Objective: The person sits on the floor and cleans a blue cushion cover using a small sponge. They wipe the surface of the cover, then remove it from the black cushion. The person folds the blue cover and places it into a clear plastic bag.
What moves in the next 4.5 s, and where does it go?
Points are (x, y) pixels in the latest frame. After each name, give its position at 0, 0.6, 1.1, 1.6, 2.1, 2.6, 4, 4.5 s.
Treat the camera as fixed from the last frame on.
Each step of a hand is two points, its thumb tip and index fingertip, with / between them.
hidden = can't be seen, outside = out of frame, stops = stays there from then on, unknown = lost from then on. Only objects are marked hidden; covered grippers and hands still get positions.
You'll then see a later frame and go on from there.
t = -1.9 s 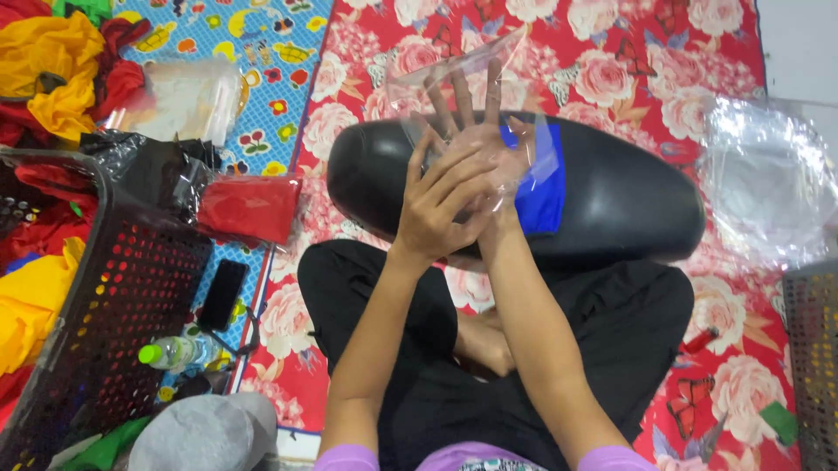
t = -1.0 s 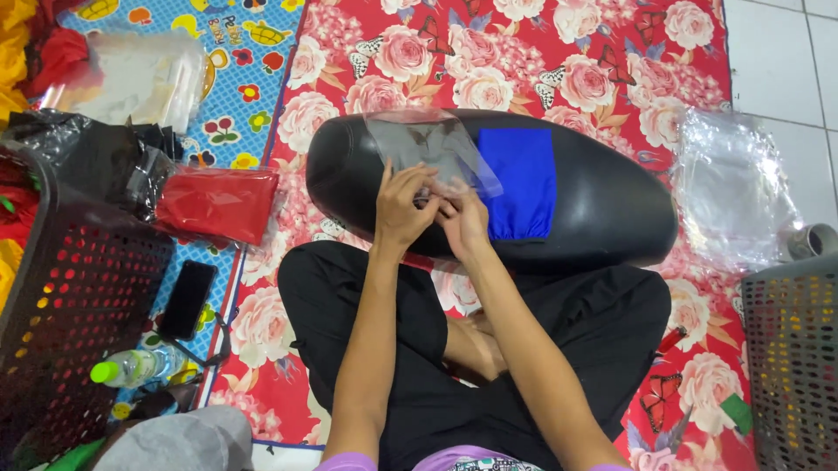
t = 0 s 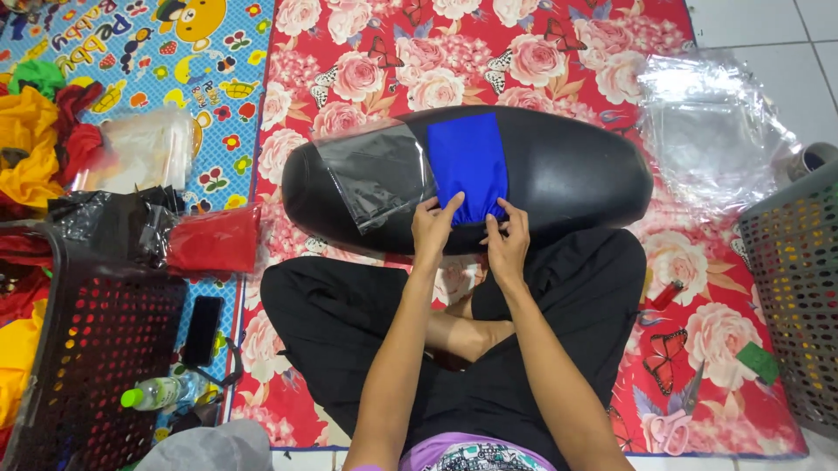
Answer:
clear plastic bag: (376, 177) (376, 177) (376, 177) (376, 177) (353, 175) (358, 176) (331, 173) (344, 172)
folded blue fabric cover: (467, 167) (470, 179) (483, 203) (460, 240) (480, 195) (479, 198) (419, 126) (438, 216)
left hand: (462, 197)/(438, 204) (480, 189)/(462, 201) (446, 198)/(447, 217) (422, 242)/(417, 226) (365, 227)/(368, 191) (356, 192)/(357, 186) (363, 202)/(362, 200) (363, 178)/(362, 174)
right hand: (490, 217)/(498, 200) (510, 210)/(529, 216) (507, 219)/(530, 210) (496, 248)/(503, 227) (509, 223)/(522, 206) (509, 225)/(523, 207) (448, 154)/(468, 136) (477, 236)/(484, 211)

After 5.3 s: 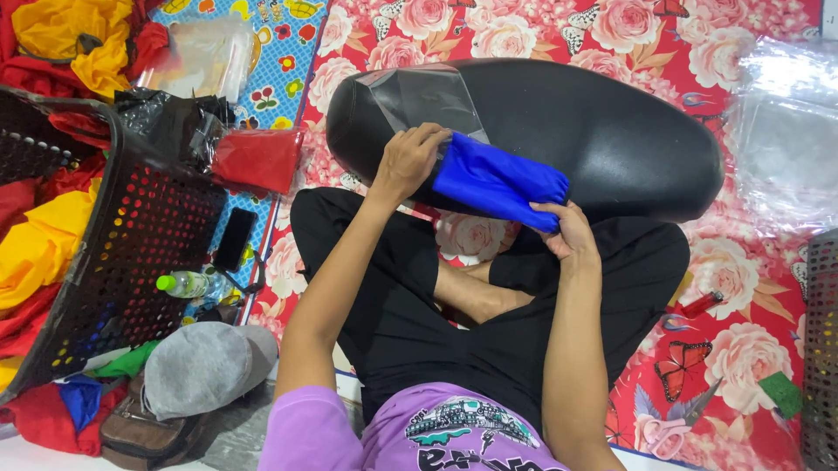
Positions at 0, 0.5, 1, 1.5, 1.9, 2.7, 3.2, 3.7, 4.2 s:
clear plastic bag: (426, 105) (429, 107) (432, 105) (456, 115) (467, 120) (463, 124) (466, 132) (457, 129) (459, 122)
folded blue fabric cover: (500, 181) (496, 179) (508, 169) (494, 162) (495, 165) (495, 162) (488, 158) (477, 152) (459, 117)
left hand: (435, 141)/(448, 134) (431, 158)/(459, 135) (440, 156)/(471, 134) (473, 169)/(505, 152) (479, 188)/(505, 161) (466, 204)/(489, 165) (472, 217)/(496, 181) (471, 223)/(484, 178) (486, 221)/(495, 181)
right hand: (537, 207)/(545, 193) (536, 206)/(544, 193) (534, 196)/(551, 183) (516, 190)/(534, 184) (519, 189)/(527, 189) (534, 182)/(521, 183) (529, 182)/(518, 184) (517, 172)/(509, 175) (497, 127)/(488, 146)

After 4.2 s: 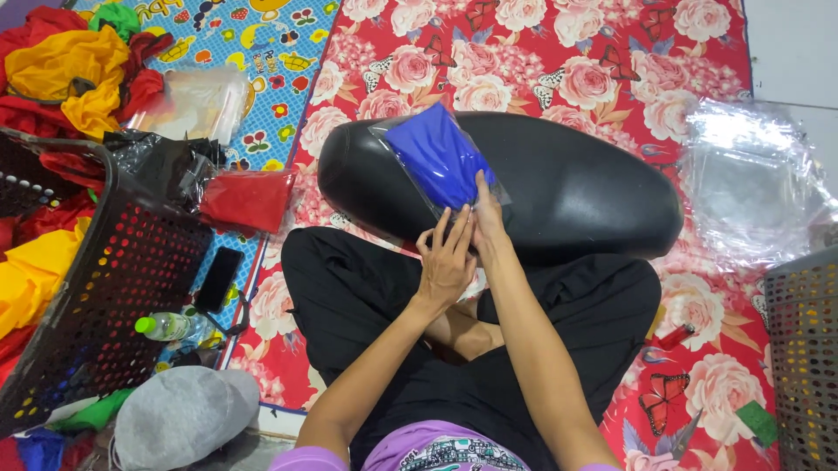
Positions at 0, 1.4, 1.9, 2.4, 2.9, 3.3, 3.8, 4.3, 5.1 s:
clear plastic bag: (440, 162) (516, 189) (516, 186) (506, 182) (500, 181) (499, 178) (495, 179) stops
folded blue fabric cover: (439, 157) (514, 184) (514, 181) (506, 175) (501, 172) (499, 169) stops
left hand: (468, 254)/(476, 216) (499, 274)/(507, 278) (510, 236)/(503, 240) (471, 220)/(469, 221) (476, 223)/(473, 227) (474, 223)/(470, 225) (473, 225)/(469, 227) (467, 221)/(467, 230) (467, 223)/(466, 233)
right hand: (475, 167)/(466, 184) (540, 220)/(543, 220) (551, 225)/(543, 232) (511, 224)/(506, 225) (498, 265)/(499, 262) (529, 204)/(536, 189) (462, 191)/(459, 163) (461, 193)/(458, 166) (463, 174)/(474, 148)

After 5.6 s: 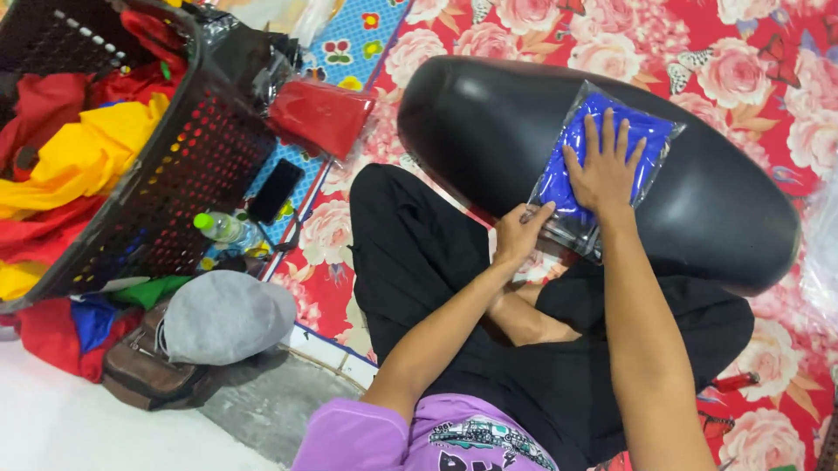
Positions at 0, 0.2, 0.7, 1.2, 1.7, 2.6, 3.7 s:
clear plastic bag: (606, 167) (604, 168) (597, 172) (618, 193) (621, 189) (367, 87) (331, 122)
folded blue fabric cover: (608, 158) (605, 159) (599, 161) (624, 182) (626, 178) (363, 80) (325, 117)
left hand: (557, 208)/(545, 215) (557, 207)/(542, 209) (549, 209)/(538, 206) (563, 202)/(550, 207) (595, 213)/(581, 204) (355, 99)/(347, 88) (358, 141)/(354, 150)
right hand: (565, 149)/(588, 119) (566, 150)/(590, 120) (588, 154)/(613, 131) (720, 272)/(711, 268) (707, 262)/(697, 259) (722, 266)/(714, 261) (713, 260)/(707, 262)

